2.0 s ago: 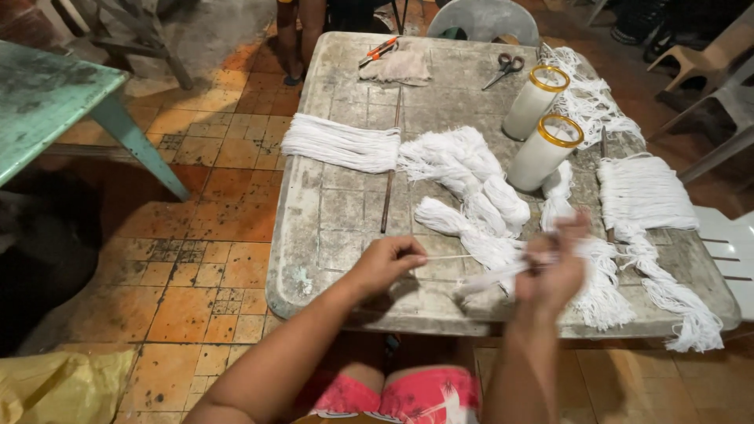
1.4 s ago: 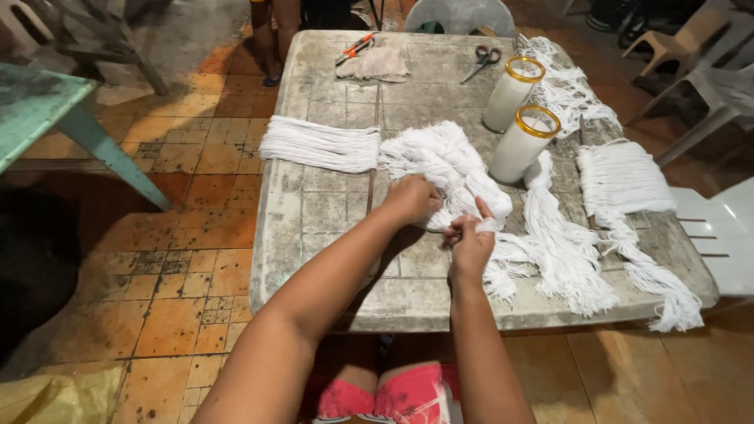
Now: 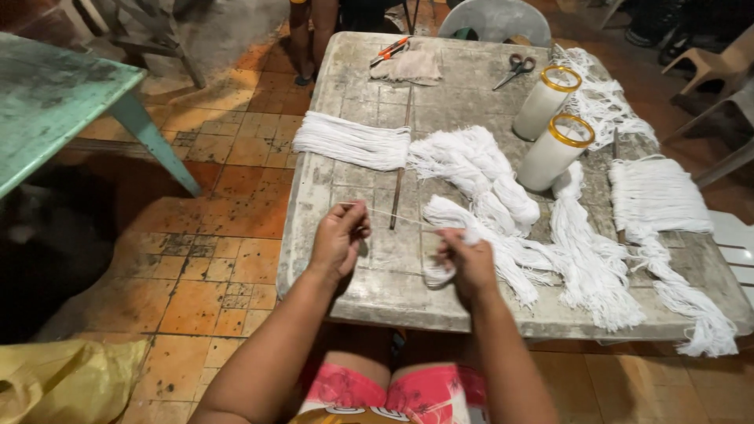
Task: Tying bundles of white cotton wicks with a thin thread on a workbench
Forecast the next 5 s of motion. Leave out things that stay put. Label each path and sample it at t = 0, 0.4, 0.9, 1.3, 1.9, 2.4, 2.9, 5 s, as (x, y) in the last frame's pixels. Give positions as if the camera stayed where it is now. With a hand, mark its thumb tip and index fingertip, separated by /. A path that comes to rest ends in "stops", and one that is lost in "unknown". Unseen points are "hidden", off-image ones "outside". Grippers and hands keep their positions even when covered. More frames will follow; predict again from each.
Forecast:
small bunch of white wicks: (443, 271) (455, 272) (456, 270) (455, 273) (467, 274) (430, 247) (431, 247) (514, 264)
thin white thread: (401, 218) (388, 250) (387, 250) (394, 248) (402, 233) (344, 243) (334, 253) (467, 242)
left hand: (362, 205)/(358, 204) (342, 211)/(340, 207) (334, 211)/(329, 206) (341, 250)/(339, 247) (326, 241)/(317, 239) (410, 237)/(418, 222) (418, 249)/(417, 240) (427, 239)/(429, 245)
right hand: (445, 231)/(441, 232) (467, 228)/(459, 229) (479, 225)/(473, 226) (477, 226)/(472, 228) (486, 233)/(483, 232) (403, 241)/(408, 241) (414, 238)/(408, 240) (590, 222)/(587, 215)

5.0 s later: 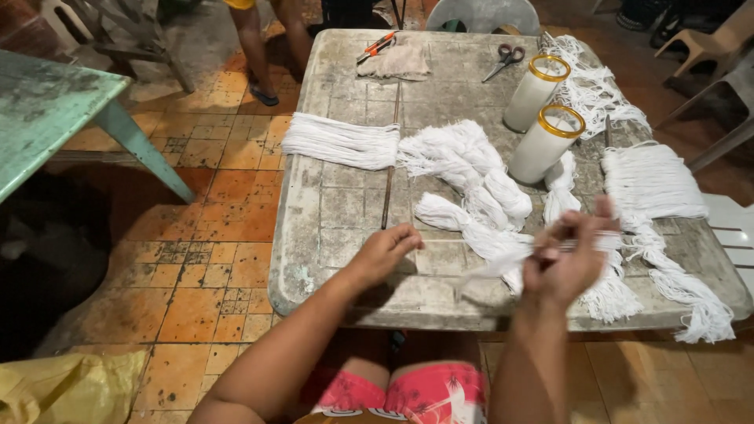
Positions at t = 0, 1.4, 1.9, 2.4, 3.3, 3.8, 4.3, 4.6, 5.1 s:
small bunch of white wicks: (509, 261) (464, 236) (439, 270) (457, 277) (455, 276) (463, 267) (424, 249) (433, 247) (408, 269)
thin white thread: hidden (282, 210) (393, 225) (385, 235) (388, 234) (383, 221) (331, 242) stops
left hand: (419, 241)/(422, 246) (332, 188)/(336, 193) (353, 211)/(345, 213) (315, 223)/(316, 217) (335, 214)/(331, 212) (316, 225)/(310, 221) (399, 244)/(405, 223) (397, 240)/(398, 235) (399, 244)/(397, 238)
right hand: (584, 216)/(580, 209) (432, 226)/(429, 221) (432, 233)/(429, 235) (465, 228)/(462, 229) (458, 229)/(457, 230) (476, 222)/(479, 221) (395, 241)/(393, 239) (400, 240)/(400, 235) (398, 245)/(391, 243)

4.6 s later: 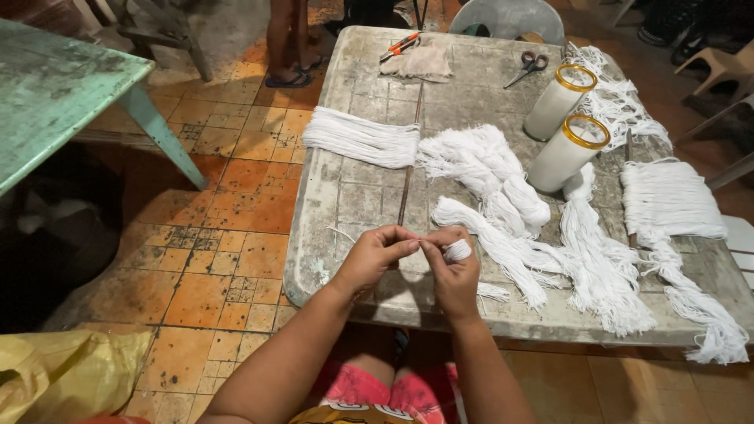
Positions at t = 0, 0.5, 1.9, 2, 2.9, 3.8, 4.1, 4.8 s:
small bunch of white wicks: (457, 251) (428, 271) (430, 268) (442, 270) (501, 228) (494, 238) (436, 253) (466, 283)
long bundle of white wicks: (495, 241) (495, 241) (495, 241) (495, 241) (516, 247) (505, 248) (492, 246) (492, 246)
thin white thread: (349, 237) (353, 239) (425, 251) (432, 249) hidden hidden hidden hidden
thin white thread: hidden hidden hidden hidden hidden (256, 182) (405, 241) (397, 253)
left hand: (420, 241)/(420, 236) (423, 245)/(421, 239) (426, 244)/(427, 241) (430, 246)/(431, 242) (456, 211)/(453, 207) (301, 171)/(308, 174) (401, 223)/(399, 224) (323, 237)/(322, 231)
right hand: (424, 242)/(424, 237) (419, 246)/(412, 243) (409, 287)/(414, 240) (417, 286)/(426, 250) (474, 219)/(500, 207) (464, 230)/(460, 225) (404, 256)/(401, 244) (483, 239)/(479, 240)

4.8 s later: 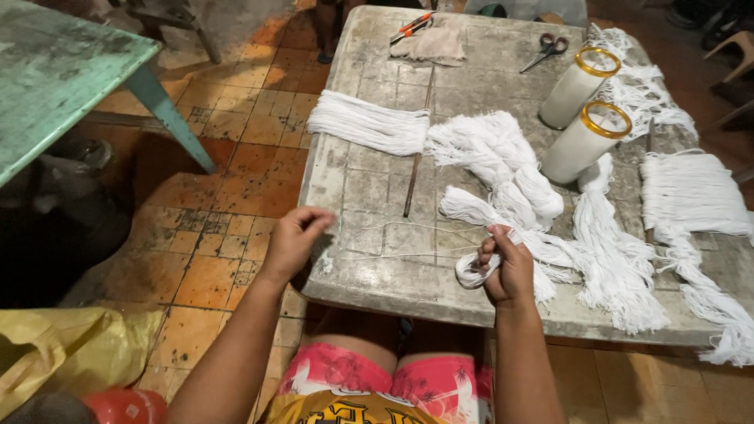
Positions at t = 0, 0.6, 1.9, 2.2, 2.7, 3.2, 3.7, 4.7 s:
small bunch of white wicks: (476, 271) (474, 272) (442, 247) (454, 248) (436, 250) (456, 236) (465, 238) (550, 251)
thin white thread: (406, 239) (409, 239) (352, 227) (343, 227) (418, 225) (426, 231) (424, 228) hidden
left hand: (331, 221)/(331, 215) (361, 239)/(354, 236) (423, 234)/(431, 217) (418, 238)/(419, 232) (420, 225)/(417, 219) (423, 232)/(421, 229) (418, 230)/(417, 227) (436, 215)/(437, 211)
right hand: (495, 227)/(491, 228) (496, 228)/(490, 228) (418, 235)/(418, 235) (423, 234)/(425, 233) (423, 227)/(421, 227) (428, 226)/(424, 226) (434, 226)/(433, 230) (567, 208)/(576, 200)

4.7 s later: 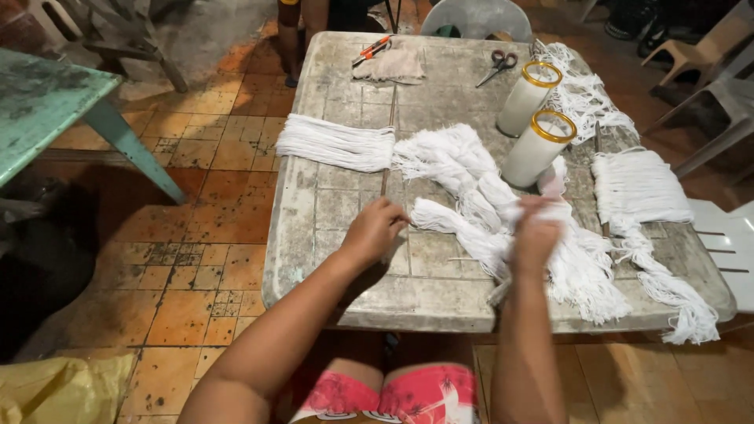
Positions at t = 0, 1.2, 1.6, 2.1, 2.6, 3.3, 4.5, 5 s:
small bunch of white wicks: (518, 253) (479, 217) (485, 218) (477, 220) (417, 236) (440, 244) stops
long bundle of white wicks: (476, 238) (496, 238) (503, 239) (494, 239) (476, 235) stops
thin white thread: hidden hidden (404, 206) (209, 246) (299, 242) (379, 230) (375, 246) (377, 241)
left hand: (406, 228)/(407, 224) (406, 218)/(401, 215) (394, 206)/(393, 204) (300, 195)/(299, 189) (396, 235)/(390, 232) (341, 239)/(331, 244) (325, 260)/(320, 259) (332, 266)/(326, 259)
right hand: (529, 212)/(536, 203) (456, 219)/(458, 206) (461, 217)/(464, 204) (448, 215)/(447, 209) (385, 248)/(386, 237) (446, 213)/(444, 219) (448, 213)/(445, 219) (458, 212)/(455, 213)

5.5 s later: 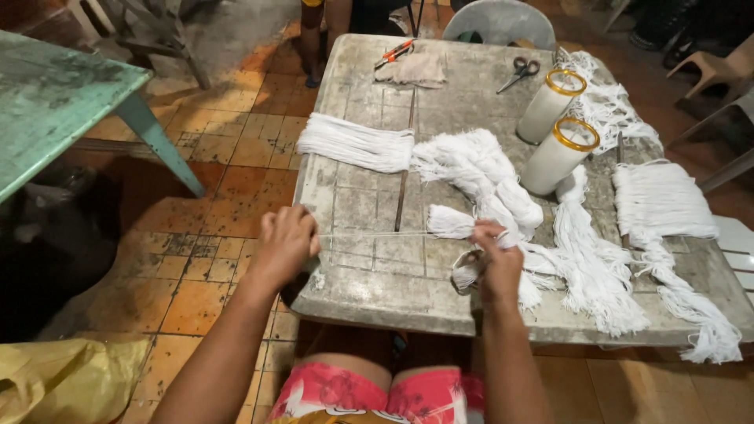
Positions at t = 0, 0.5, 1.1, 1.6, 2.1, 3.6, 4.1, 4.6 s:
small bunch of white wicks: (469, 271) (435, 261) (419, 283) (439, 254) (447, 252) (621, 251) (487, 233) (492, 236)
thin white thread: (395, 234) (333, 245) (334, 254) (405, 242) (408, 240) hidden hidden hidden
left hand: (314, 247)/(308, 241) (414, 250)/(419, 236) (421, 271)/(421, 263) (401, 245)/(401, 243) (405, 246)/(404, 241) (415, 253)/(412, 252) (437, 242)/(432, 237) (294, 167)/(301, 178)
right hand: (471, 233)/(473, 235) (406, 253)/(408, 253) (399, 253)/(391, 253) (409, 242)/(408, 241) (412, 241)/(415, 243) (594, 209)/(612, 211) (463, 233)/(467, 209) (465, 236)/(471, 216)

